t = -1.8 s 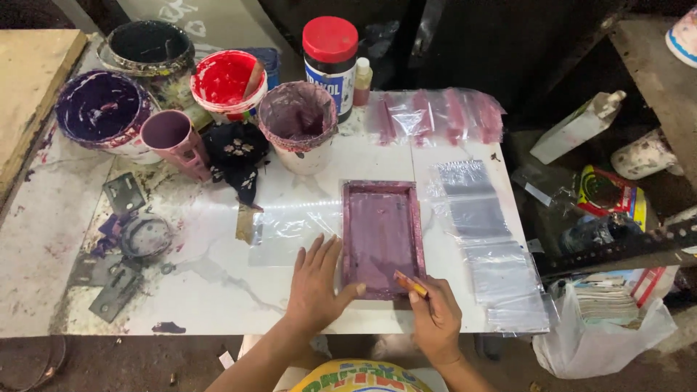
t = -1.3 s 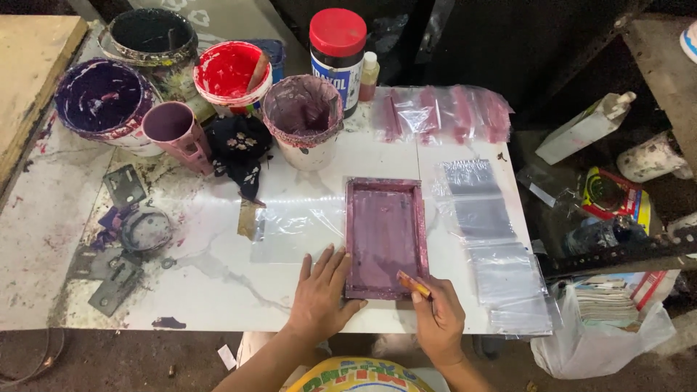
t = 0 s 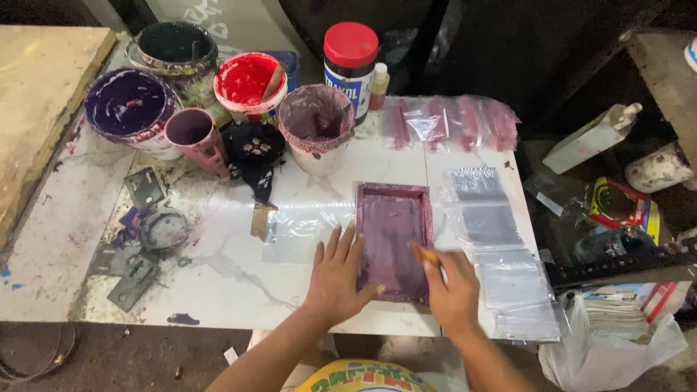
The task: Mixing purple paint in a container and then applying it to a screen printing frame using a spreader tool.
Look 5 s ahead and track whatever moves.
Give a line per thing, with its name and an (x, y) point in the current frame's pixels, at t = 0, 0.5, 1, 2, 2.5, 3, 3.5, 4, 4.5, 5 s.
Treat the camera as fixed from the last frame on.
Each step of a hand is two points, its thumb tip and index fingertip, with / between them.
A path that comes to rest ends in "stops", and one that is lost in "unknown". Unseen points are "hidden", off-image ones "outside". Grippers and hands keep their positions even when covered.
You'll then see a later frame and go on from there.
small yellow squeegee: (426, 254) (397, 202) (394, 203) (395, 227) (396, 243) (394, 235) (389, 207) (392, 269) (394, 216) (397, 218)
right hand: (426, 264)/(422, 250) (396, 201)/(399, 204) (395, 203)/(403, 211) (395, 230)/(400, 237) (401, 246)/(403, 247) (396, 240)/(396, 241) (392, 206)/(393, 208) (398, 268)/(400, 271) (397, 226)/(396, 226) (398, 219)/(399, 217)

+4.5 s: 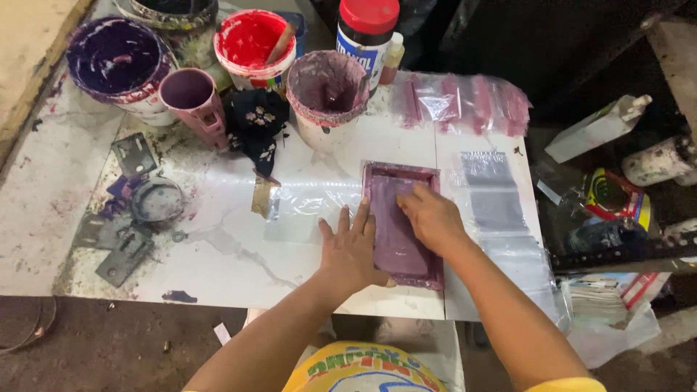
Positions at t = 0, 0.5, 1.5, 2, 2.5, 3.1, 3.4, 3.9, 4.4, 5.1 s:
small yellow squeegee: (402, 200) (405, 202) (402, 186) (406, 262) (400, 186) (402, 228) (391, 190) (404, 257) (403, 194) (400, 183)
right hand: (405, 211)/(403, 211) (407, 204)/(407, 202) (404, 189)/(405, 192) (407, 270)/(405, 268) (401, 190)/(402, 190) (404, 230)/(406, 229) (391, 191)/(392, 192) (409, 253)/(411, 254) (404, 203)/(404, 200) (402, 187)/(402, 187)

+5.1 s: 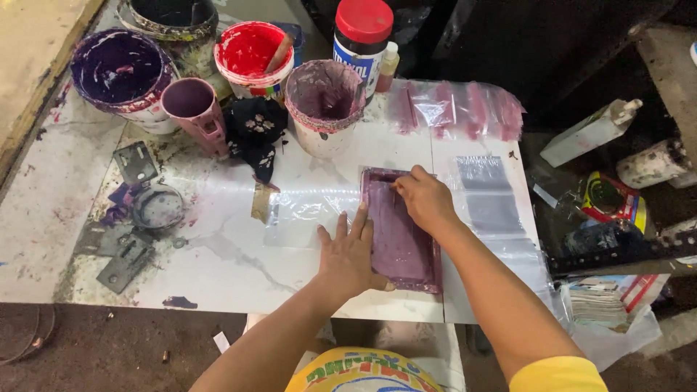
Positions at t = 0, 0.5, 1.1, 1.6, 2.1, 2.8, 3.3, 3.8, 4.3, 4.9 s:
small yellow squeegee: (397, 185) (399, 259) (382, 199) (404, 219) (395, 254) (405, 235) (400, 197) (398, 259) (391, 201) (405, 220)
right hand: (399, 189)/(400, 189) (405, 260)/(404, 259) (384, 204)/(384, 206) (408, 222)/(406, 220) (401, 255)/(397, 255) (408, 238)/(405, 235) (402, 199)/(403, 199) (403, 264)/(401, 262) (392, 205)/(394, 206) (411, 222)/(410, 223)

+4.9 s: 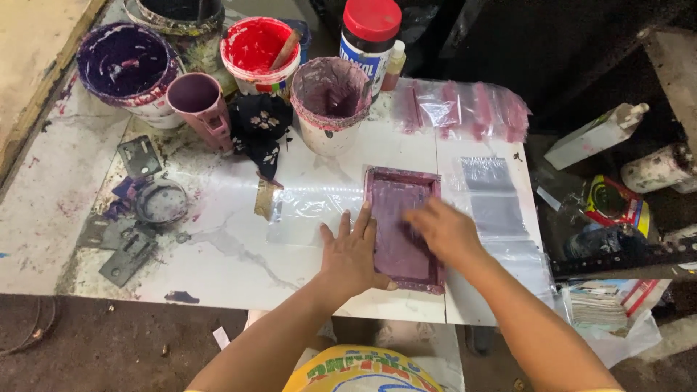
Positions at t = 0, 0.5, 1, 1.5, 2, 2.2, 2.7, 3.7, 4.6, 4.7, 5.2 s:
small yellow squeegee: (408, 218) (402, 234) (406, 200) (401, 243) (409, 201) (402, 189) (401, 264) (403, 261) (407, 253) (408, 224) (401, 226)
right hand: (415, 220)/(414, 221) (406, 239)/(404, 237) (407, 202)/(408, 199) (406, 246)/(405, 247) (409, 205)/(410, 202) (405, 193)/(403, 191) (405, 264)/(405, 264) (409, 262)/(406, 257) (410, 254)/(410, 250) (409, 230)/(409, 226) (406, 231)/(403, 230)

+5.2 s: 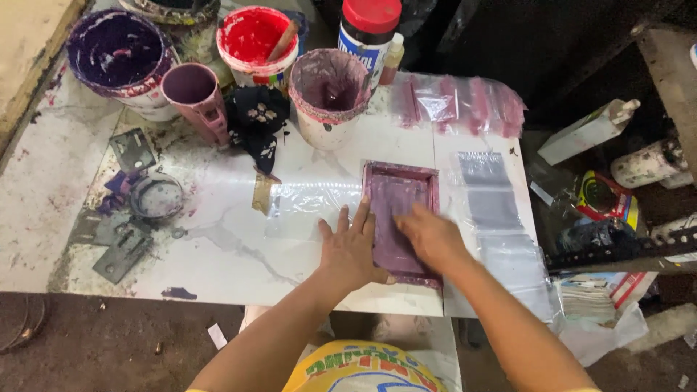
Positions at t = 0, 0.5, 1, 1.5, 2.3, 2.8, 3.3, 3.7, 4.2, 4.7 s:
small yellow squeegee: (400, 221) (402, 201) (391, 183) (400, 262) (400, 255) (404, 184) (399, 251) (401, 186) (400, 245) (414, 223)
right hand: (404, 226)/(401, 225) (402, 208)/(401, 205) (394, 184)/(394, 186) (406, 264)/(405, 266) (404, 261)/(402, 261) (402, 188)/(402, 186) (406, 258)/(398, 247) (405, 188)/(400, 188) (405, 248)/(404, 247) (414, 228)/(410, 224)

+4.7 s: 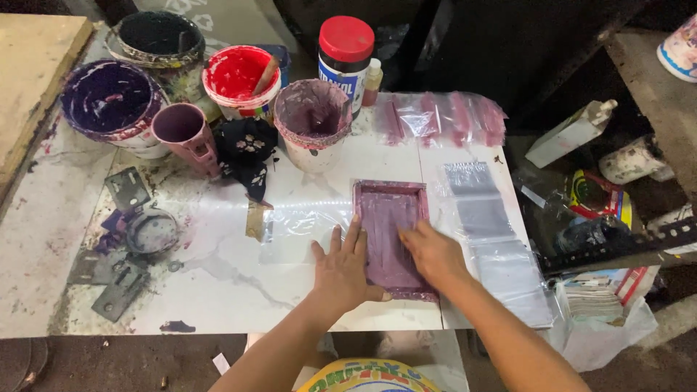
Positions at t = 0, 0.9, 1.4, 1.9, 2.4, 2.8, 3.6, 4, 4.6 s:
small yellow squeegee: (405, 235) (375, 200) (382, 260) (386, 195) (391, 268) (395, 200) (390, 202) (396, 272) (403, 246)
right hand: (406, 241)/(402, 237) (379, 202)/(379, 202) (391, 261)/(392, 267) (390, 198)/(390, 198) (396, 270)/(393, 270) (394, 202)/(397, 202) (391, 205)/(391, 205) (405, 279)/(396, 268) (403, 251)/(401, 250)

